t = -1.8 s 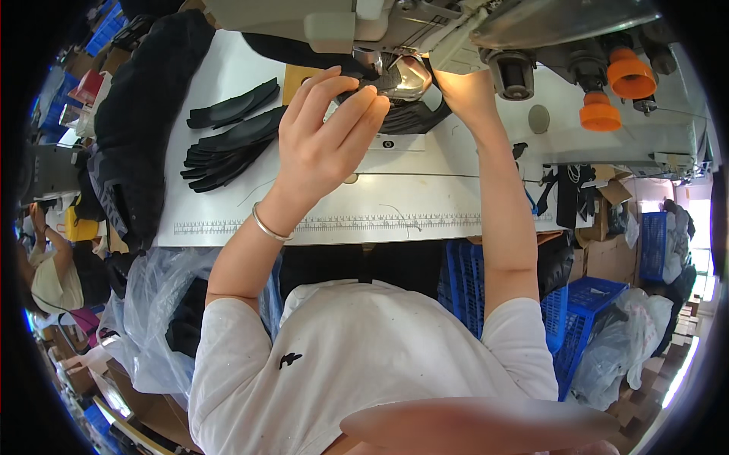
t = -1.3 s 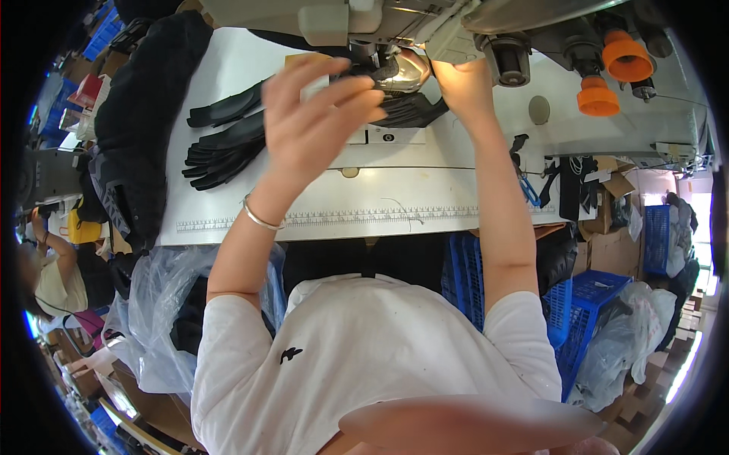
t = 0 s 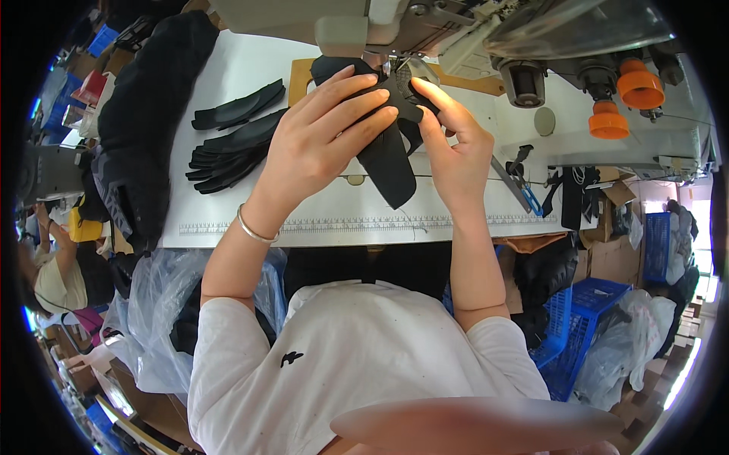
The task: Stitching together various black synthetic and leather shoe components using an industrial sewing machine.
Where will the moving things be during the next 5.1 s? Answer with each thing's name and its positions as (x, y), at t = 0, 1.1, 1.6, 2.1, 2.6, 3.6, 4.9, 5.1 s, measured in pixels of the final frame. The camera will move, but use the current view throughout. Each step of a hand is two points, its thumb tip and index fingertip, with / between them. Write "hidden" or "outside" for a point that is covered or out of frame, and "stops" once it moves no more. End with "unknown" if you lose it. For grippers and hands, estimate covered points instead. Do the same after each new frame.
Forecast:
black shoe upper: (385, 123) (383, 122) (388, 125) (397, 121) (405, 124) (391, 126) (382, 117) (383, 117)
left hand: (364, 128)/(387, 110) (371, 120)/(386, 97) (369, 125)/(388, 109) (381, 127)/(394, 112) (376, 123)/(396, 108) (360, 121)/(386, 104) (350, 121)/(375, 93) (351, 145)/(382, 99)
right hand: (417, 115)/(413, 82) (410, 119)/(409, 82) (417, 120)/(408, 83) (424, 127)/(410, 83) (419, 128)/(413, 83) (403, 124)/(415, 83) (397, 117)/(417, 79) (394, 123)/(415, 79)

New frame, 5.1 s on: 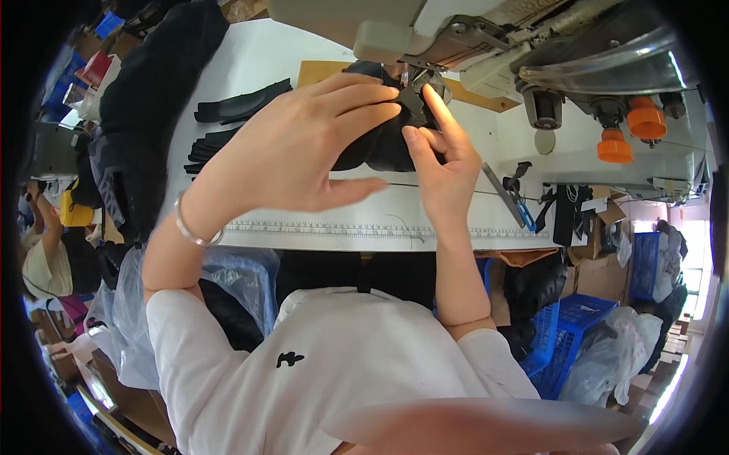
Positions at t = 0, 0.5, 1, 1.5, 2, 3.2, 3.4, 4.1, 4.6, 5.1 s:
black shoe upper: (393, 125) (393, 92) (390, 86) (396, 85) (393, 87) (383, 82) (380, 79) (398, 114) (397, 124) (394, 130)
left hand: (360, 151)/(397, 108) (387, 130)/(395, 111) (388, 123)/(392, 109) (379, 117)/(391, 109) (381, 122)/(401, 106) (387, 127)/(396, 107) (379, 121)/(392, 98) (379, 109)/(393, 93) (384, 97)/(385, 85) (384, 96)/(385, 86)
right hand: (402, 132)/(426, 90) (399, 135)/(425, 87) (398, 131)/(426, 86) (391, 128)/(422, 82) (399, 128)/(427, 82) (428, 117)/(424, 87) (424, 118)/(419, 89) (421, 116)/(417, 91) (423, 107)/(419, 85) (426, 103)/(420, 81)

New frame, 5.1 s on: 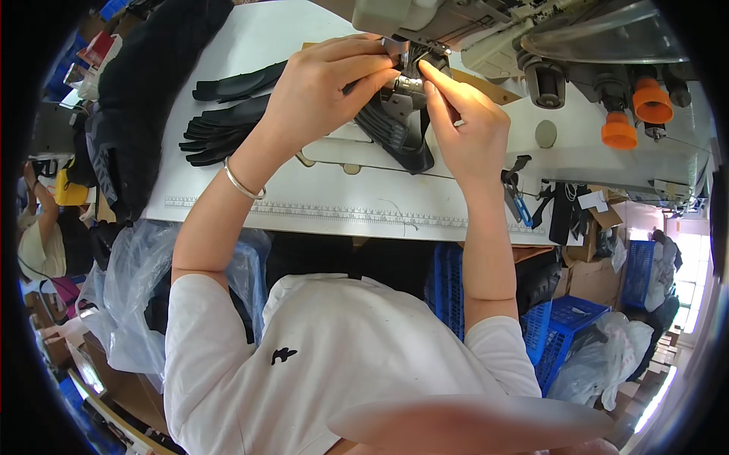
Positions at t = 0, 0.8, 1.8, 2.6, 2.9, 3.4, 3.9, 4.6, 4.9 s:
black shoe upper: (393, 111) (397, 101) (403, 104) (397, 92) (413, 92) (418, 91) (414, 89) (419, 85) (417, 82)
left hand: (384, 77)/(386, 67) (365, 93)/(388, 72) (369, 99)/(383, 77) (345, 99)/(375, 72) (404, 125)/(413, 101) (420, 121)/(411, 96) stops
right hand: (428, 88)/(422, 65) (413, 110)/(409, 87) (425, 106)/(417, 82) (402, 133)/(406, 97) (434, 101)/(441, 75) (437, 92)/(447, 72) (444, 87)/(453, 69) (459, 86)/(459, 67) (461, 89)/(468, 62)

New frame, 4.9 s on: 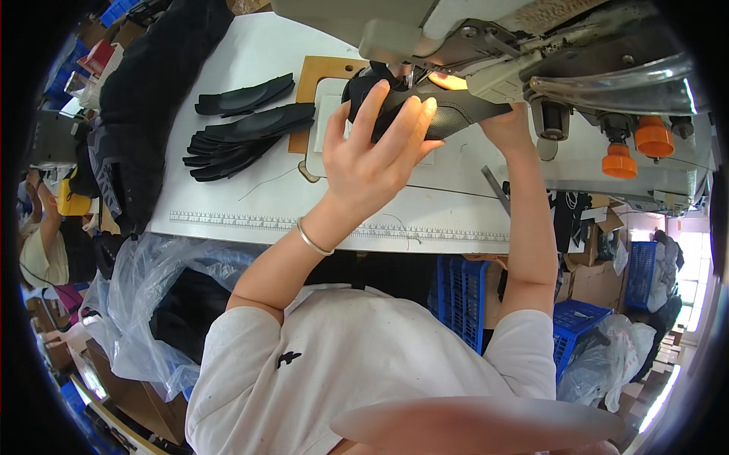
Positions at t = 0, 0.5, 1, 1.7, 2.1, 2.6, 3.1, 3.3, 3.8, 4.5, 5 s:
black shoe upper: (419, 98) (417, 95) (422, 98) (423, 101) (425, 117) (417, 133) (413, 132) (413, 132) (411, 131) (414, 130) (419, 126)
left hand: (426, 138)/(419, 112) (410, 135)/(418, 112) (406, 128)/(412, 106) (402, 133)/(410, 110) (390, 130)/(410, 101) (388, 131)/(404, 105) (378, 109)/(392, 99) (382, 108)/(396, 100) (377, 112)/(393, 101) (372, 117)/(389, 103) (372, 105)/(387, 93)
right hand: (463, 102)/(470, 76) (472, 113)/(469, 106) (465, 123)/(463, 108) (445, 142)/(437, 98) (433, 159)/(431, 104) (424, 174)/(424, 119) (417, 179)/(424, 144) (421, 175)/(428, 144) (422, 165)/(429, 133) (432, 144)/(434, 116) (436, 127)/(434, 104)

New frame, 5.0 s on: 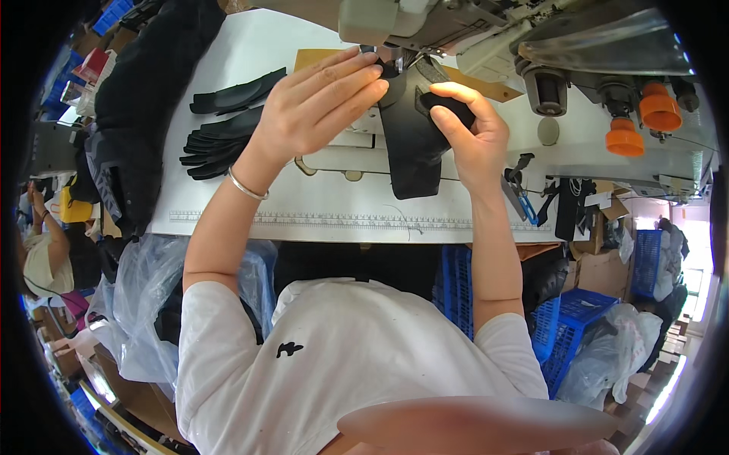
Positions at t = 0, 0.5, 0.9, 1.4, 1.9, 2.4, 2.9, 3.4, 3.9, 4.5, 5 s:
black shoe upper: (412, 111) (416, 102) (422, 91) (424, 86) (420, 73) (409, 65) (412, 58) (211, 81) (183, 154) (192, 186) (140, 214)
left hand: (363, 93)/(377, 80) (356, 87)/(373, 68) (353, 82)/(374, 64) (353, 80)/(372, 64) (360, 87)/(375, 74) (359, 84)/(375, 68) (332, 90)/(349, 82) (213, 121)/(211, 108) (198, 162)/(196, 137) (195, 245)/(181, 218) (137, 257)/(132, 247)
right hand: (431, 112)/(427, 89) (411, 124)/(436, 85) (400, 147)/(404, 98) (418, 142)/(405, 101) (458, 114)/(424, 84) (464, 90)/(429, 64) (460, 95)/(427, 67) (343, 178)/(338, 167) (173, 111)/(192, 107) (259, 154)/(240, 167) (152, 185)/(159, 187)

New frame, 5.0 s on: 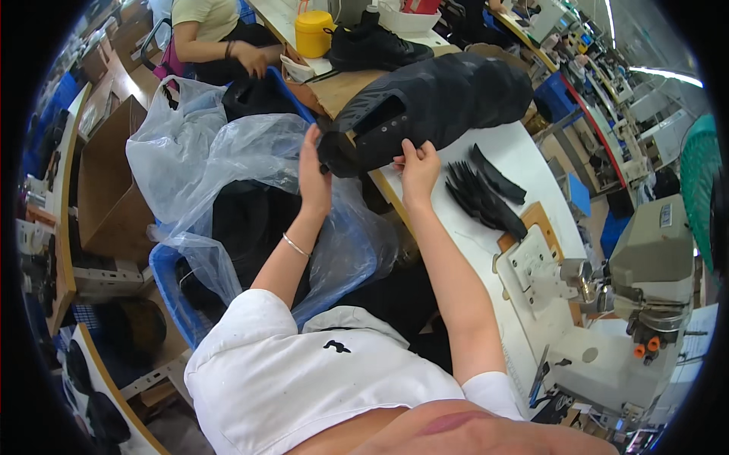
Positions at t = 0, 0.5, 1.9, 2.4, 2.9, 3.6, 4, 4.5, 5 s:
black shoe upper: (370, 136) (397, 117) stops
black shoe upper: hidden hidden outside outside (547, 379) (567, 293) stops
left hand: (313, 143)/(309, 129) (375, 139)/(341, 102) (500, 179)/(505, 167) (530, 150)/(547, 141) (542, 243)/(561, 219) (550, 281)/(570, 283) (555, 280)/(571, 283) (556, 279)/(572, 280) (562, 276)/(577, 277)
right hand: (403, 140)/(402, 148) (418, 198)/(438, 176) outside outside (548, 391)/(570, 368) (560, 307)/(571, 293) (560, 306)/(572, 292) (562, 307)/(574, 292) (563, 306)/(577, 290)

